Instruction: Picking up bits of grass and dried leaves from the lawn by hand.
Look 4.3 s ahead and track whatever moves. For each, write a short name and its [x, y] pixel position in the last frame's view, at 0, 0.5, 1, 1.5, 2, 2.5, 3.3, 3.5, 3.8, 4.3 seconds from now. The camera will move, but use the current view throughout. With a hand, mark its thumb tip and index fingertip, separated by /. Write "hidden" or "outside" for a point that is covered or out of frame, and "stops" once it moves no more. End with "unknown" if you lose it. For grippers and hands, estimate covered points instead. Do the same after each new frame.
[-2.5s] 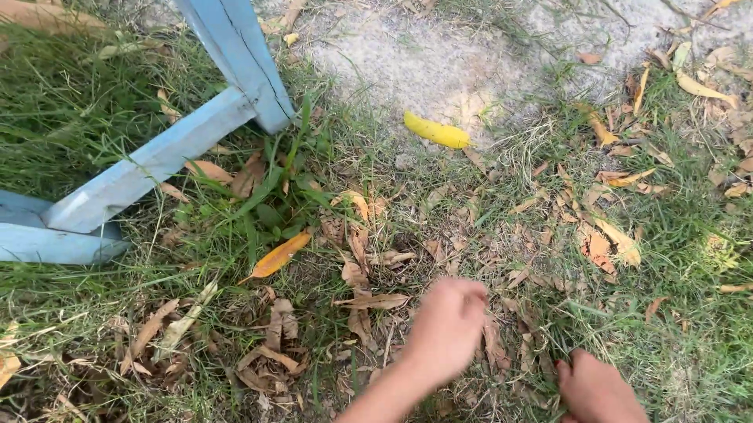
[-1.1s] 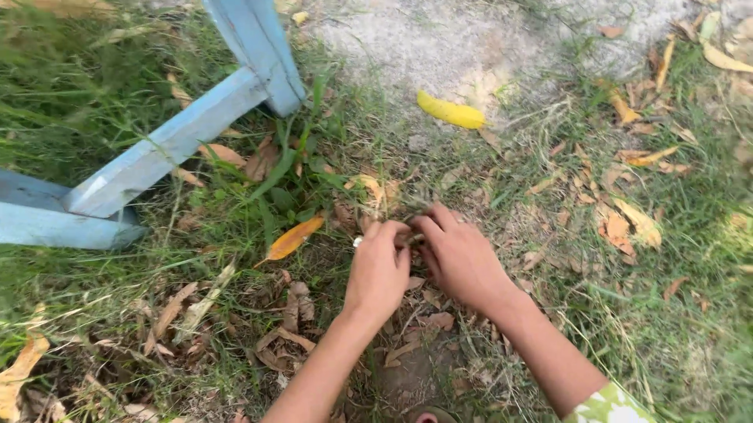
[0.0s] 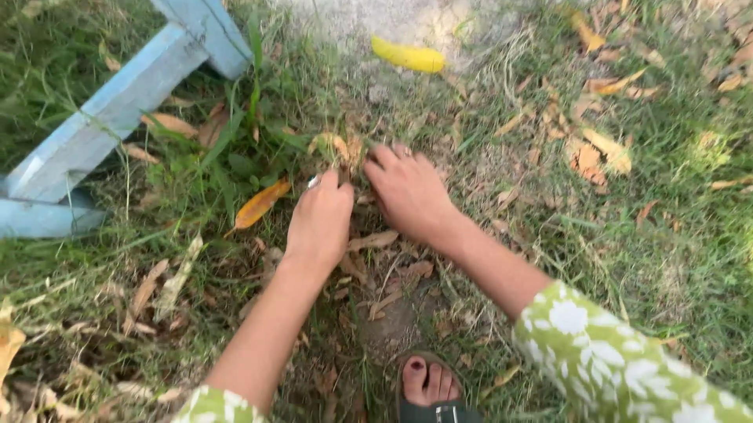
long green grass sprig: hidden hidden [348, 173] [325, 160] [311, 181] [343, 178] [267, 133] [306, 129] [312, 127] [317, 129]
left hand: [332, 211]/[339, 200] [343, 206]/[348, 197] [354, 221]/[352, 213] [335, 214]/[340, 202] [302, 212]/[303, 200] [340, 209]/[331, 187] [286, 164]/[318, 162] [304, 179]/[334, 186] [310, 185]/[337, 191] [318, 198]/[338, 203]
right hand: [381, 188]/[372, 170] [369, 190]/[369, 179] [383, 193]/[378, 180] [398, 188]/[386, 176] [353, 217]/[356, 207] [355, 229]/[355, 226] [395, 206]/[388, 192] [397, 202]/[365, 184] [383, 199]/[389, 196] [387, 209]/[400, 212]

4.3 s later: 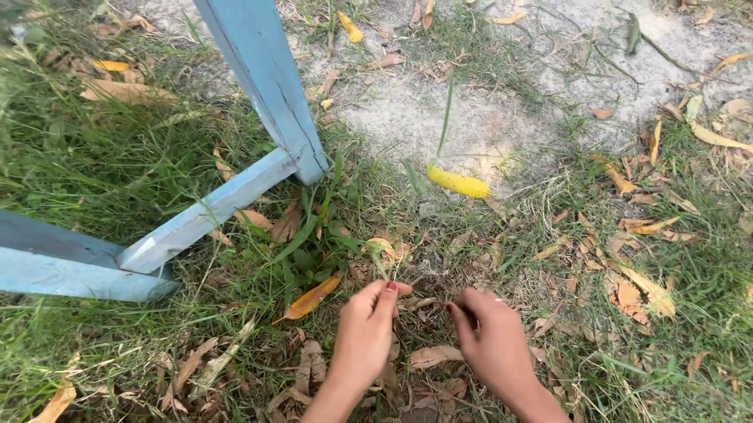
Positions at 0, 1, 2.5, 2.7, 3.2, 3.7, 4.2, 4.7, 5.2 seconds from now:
long green grass sprig: [395, 233] [182, 242] [318, 275] [445, 323] hidden hidden hidden hidden hidden
left hand: [391, 292]/[406, 297] [247, 296]/[271, 296] [348, 310]/[371, 301] [459, 347]/[448, 331] [510, 381]/[480, 344] [521, 400]/[522, 394] [367, 291]/[375, 285] [415, 315]/[425, 314] [426, 306]/[434, 307]
right hand: [452, 309]/[463, 312] [350, 293]/[323, 265] [483, 339]/[474, 338] [493, 354]/[484, 340] [499, 358]/[494, 345] [678, 381]/[706, 368] [475, 339]/[482, 305] [511, 337]/[526, 334] [521, 316]/[522, 306]

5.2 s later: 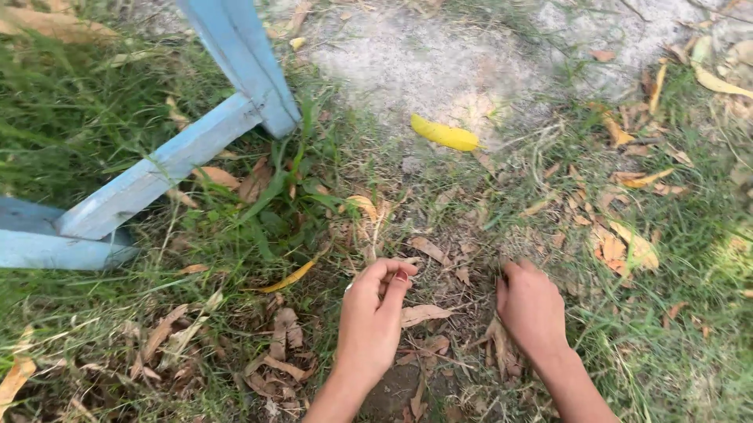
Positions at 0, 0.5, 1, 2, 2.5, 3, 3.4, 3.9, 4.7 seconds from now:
tuft of green grass blades: [513, 253] [513, 250] [514, 261] [428, 276] [530, 263] [552, 256] [730, 329] hidden hidden
left hand: [403, 274]/[412, 275] [469, 293]/[479, 294] [503, 275]/[501, 269] [427, 296]/[423, 315] [555, 307]/[538, 330] [536, 295]/[530, 305] [551, 335]/[559, 333] [492, 269]/[499, 269] [417, 262]/[427, 262]
right hand: [503, 282]/[504, 272] [515, 282]/[507, 279] [518, 291]/[513, 285] [569, 227]/[559, 231] [567, 247]/[558, 245] [553, 278]/[525, 269] [675, 340]/[660, 324] [517, 380]/[528, 330] [535, 415]/[527, 404]

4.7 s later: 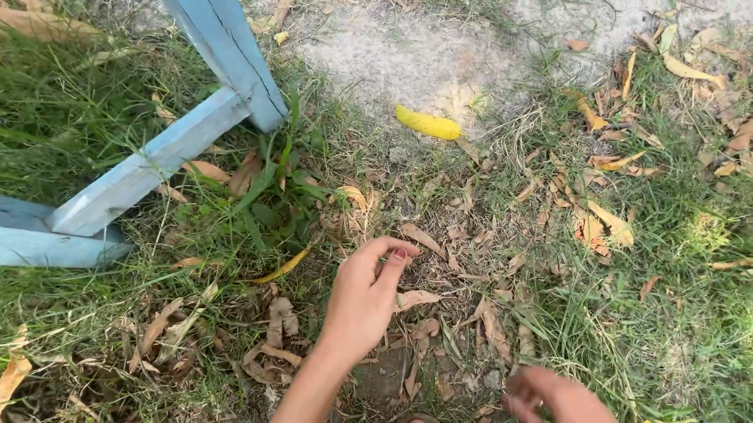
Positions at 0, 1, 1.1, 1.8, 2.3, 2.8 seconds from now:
small wisp of dry grass: hidden [481, 290] [483, 289] [486, 288] [508, 281] hidden
left hand: [401, 252]/[411, 251] [407, 267]/[419, 266] [415, 271]/[424, 273] [461, 308]/[484, 276] [489, 318]/[496, 299] [450, 236]/[457, 219]
right hand: [521, 396]/[513, 386] [489, 304]/[479, 302] [489, 300]/[477, 300] [494, 285]/[485, 290] [513, 293]/[494, 295] [558, 290]/[569, 280]

